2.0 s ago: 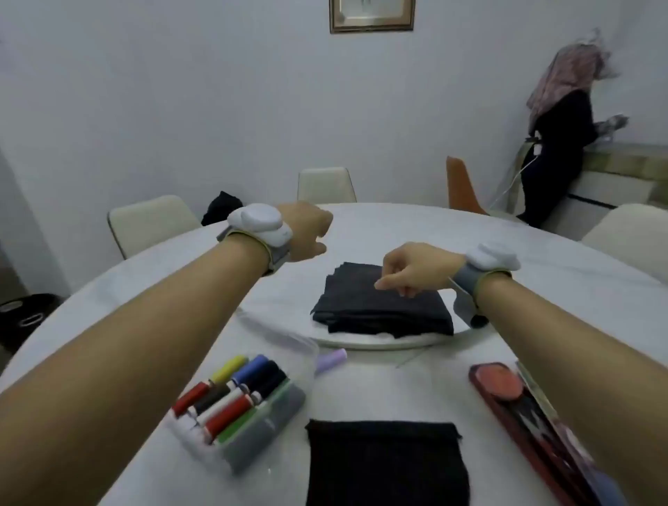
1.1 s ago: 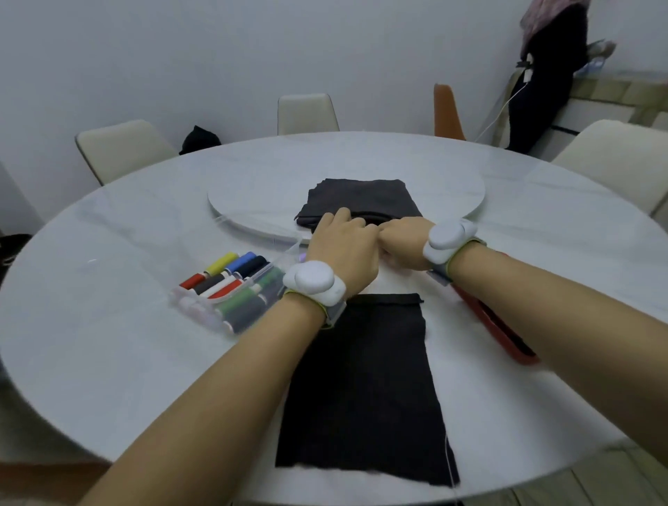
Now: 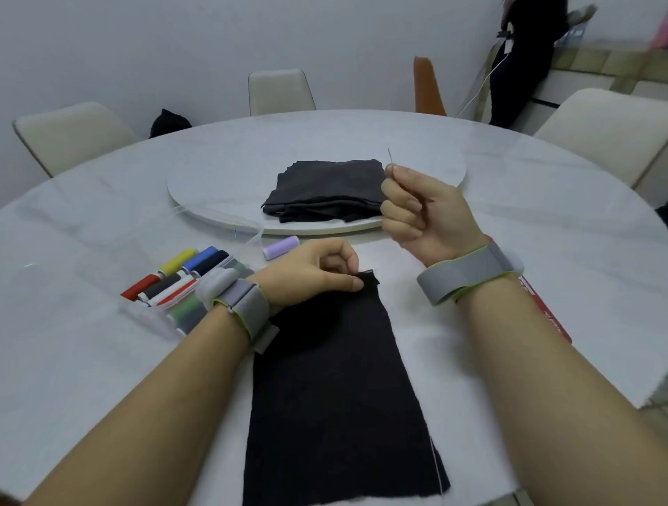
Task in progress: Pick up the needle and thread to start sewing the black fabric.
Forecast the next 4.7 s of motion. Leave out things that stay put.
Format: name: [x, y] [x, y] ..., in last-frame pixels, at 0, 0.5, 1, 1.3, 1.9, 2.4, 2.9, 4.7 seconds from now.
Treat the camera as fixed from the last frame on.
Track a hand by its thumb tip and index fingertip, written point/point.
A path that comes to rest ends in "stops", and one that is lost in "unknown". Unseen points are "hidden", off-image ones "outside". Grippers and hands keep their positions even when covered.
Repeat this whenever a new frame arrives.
black fabric piece: [336, 381] [337, 383] [330, 359] [330, 358] [329, 352] [331, 353] [331, 353] [336, 365]
sewing needle with white thread: [391, 163] [426, 183] [355, 218] [357, 228] [361, 238] [361, 238] [362, 232] [318, 228]
left hand: [361, 286]/[356, 275] [361, 282]/[366, 279] [351, 250]/[352, 248] [350, 239]/[354, 243] [346, 230]/[352, 233] [350, 229]/[355, 232] [350, 234]/[354, 235] [336, 236]/[338, 256]
right hand: [388, 175]/[404, 182] [416, 190]/[411, 193] [366, 222]/[362, 230] [364, 233]/[364, 237] [368, 243]/[365, 249] [366, 244]/[367, 250] [361, 238]/[368, 247] [307, 216]/[314, 224]

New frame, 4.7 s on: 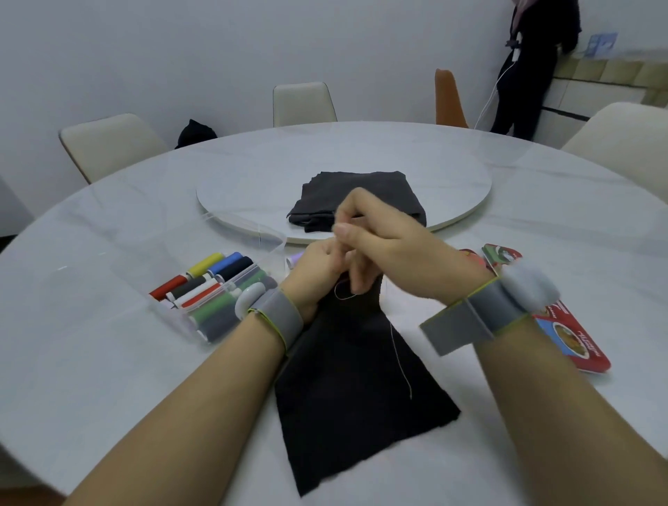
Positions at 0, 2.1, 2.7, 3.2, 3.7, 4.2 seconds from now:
black fabric piece: [353, 376] [354, 378] [352, 363] [347, 376] [340, 387] [344, 385]
sewing needle with white thread: [342, 238] [319, 248] [370, 264] [368, 279] [364, 299] [367, 293]
left hand: [361, 247]/[363, 267] [357, 259]/[361, 256] [357, 260]/[361, 263] [353, 279]/[355, 285] [352, 293]/[356, 298] [353, 292]/[351, 296]
right hand: [337, 227]/[343, 235] [317, 243]/[320, 249] [377, 262]/[376, 264] [379, 277]/[374, 282] [375, 298]/[366, 299] [377, 292]/[367, 293]

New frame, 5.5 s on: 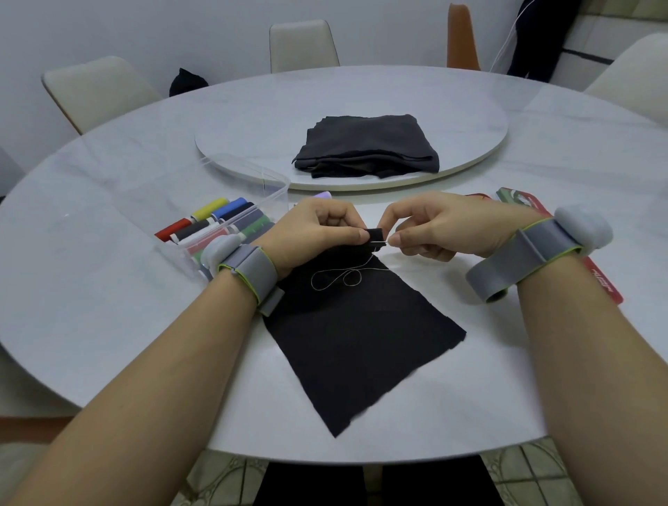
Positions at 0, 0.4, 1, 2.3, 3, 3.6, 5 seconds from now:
sewing needle with white thread: [380, 241] [379, 241] [383, 242] [371, 222] [365, 217] [367, 220] [357, 218]
left hand: [367, 237]/[360, 240] [367, 237]/[362, 241] [369, 237]/[364, 239] [358, 218]/[360, 223] [361, 218]/[361, 221] [353, 210]/[357, 214] [351, 219]/[355, 224]
right hand: [391, 241]/[385, 245] [390, 239]/[385, 244] [394, 239]/[392, 243] [375, 224]/[387, 224] [366, 224]/[373, 205] [381, 227]/[376, 225] [352, 229]/[353, 221]

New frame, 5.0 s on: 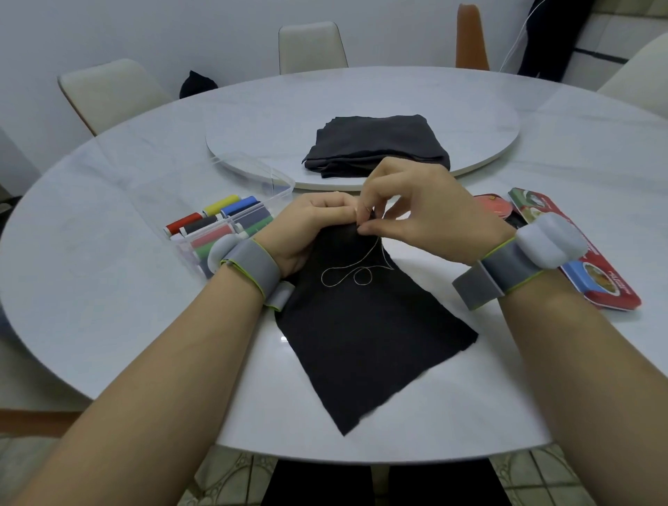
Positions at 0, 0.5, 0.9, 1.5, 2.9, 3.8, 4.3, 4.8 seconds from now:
black fabric piece: [363, 321] [365, 323] [365, 324] [365, 324] [354, 354] [362, 315] stops
sewing needle with white thread: [367, 217] [346, 209] [342, 203] [334, 192] hidden [377, 191] [371, 204] [376, 196]
right hand: [362, 228]/[363, 220] [344, 202]/[355, 212] unknown

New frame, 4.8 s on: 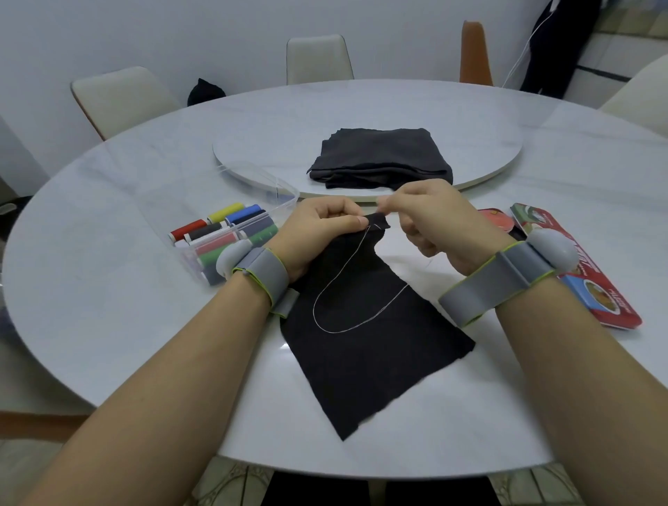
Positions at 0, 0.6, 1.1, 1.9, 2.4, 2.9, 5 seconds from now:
sewing needle with white thread: [380, 209] [379, 221] [386, 234] [382, 242] [379, 244] [379, 240] [346, 226]
left hand: [365, 224]/[366, 225] [368, 236]/[367, 235] [370, 238]/[367, 240] [369, 238]/[365, 244] [368, 239]/[364, 244] [371, 236]/[365, 240] [359, 224]/[359, 237]
right hand: [381, 201]/[384, 215] [388, 219]/[379, 222] [392, 230]/[388, 235] [386, 236]/[386, 245] [380, 235]/[381, 240] [384, 235]/[388, 239] [353, 199]/[355, 205]

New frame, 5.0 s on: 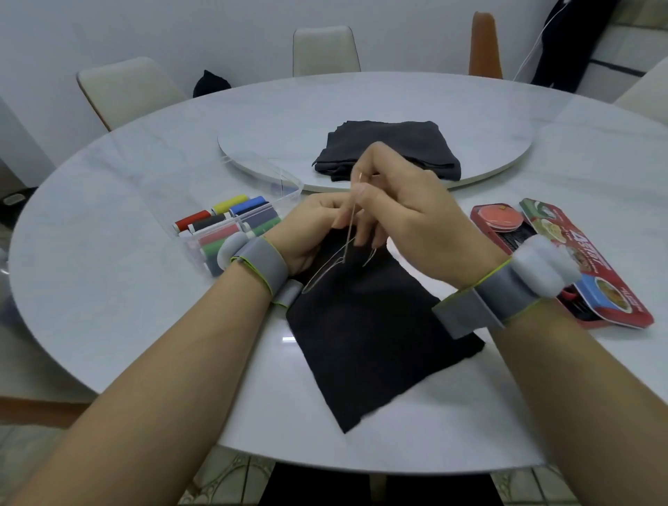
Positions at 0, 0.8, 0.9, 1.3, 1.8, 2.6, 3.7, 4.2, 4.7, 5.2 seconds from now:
black fabric piece: [368, 323] [371, 323] [371, 323] [370, 323] [370, 321] [369, 329] hidden [370, 337] [370, 312] [371, 312]
sewing needle with white thread: [352, 219] [355, 231] [351, 238] [359, 238] [361, 248] [344, 270] [285, 380] [305, 280] [382, 202] [393, 206]
left hand: [364, 218]/[365, 231] [363, 224]/[361, 237] [358, 227]/[360, 236] [362, 230]/[353, 233] [362, 232]/[359, 233] [343, 229]/[354, 230] unknown
right hand: [359, 191]/[361, 197] [357, 208]/[361, 213] [352, 213]/[357, 218] [356, 212]/[359, 217] [355, 216]/[356, 221] [341, 239]/[342, 246] [262, 313]/[267, 320] [297, 255]/[295, 258] [384, 207]/[393, 219] [394, 217]/[396, 228]

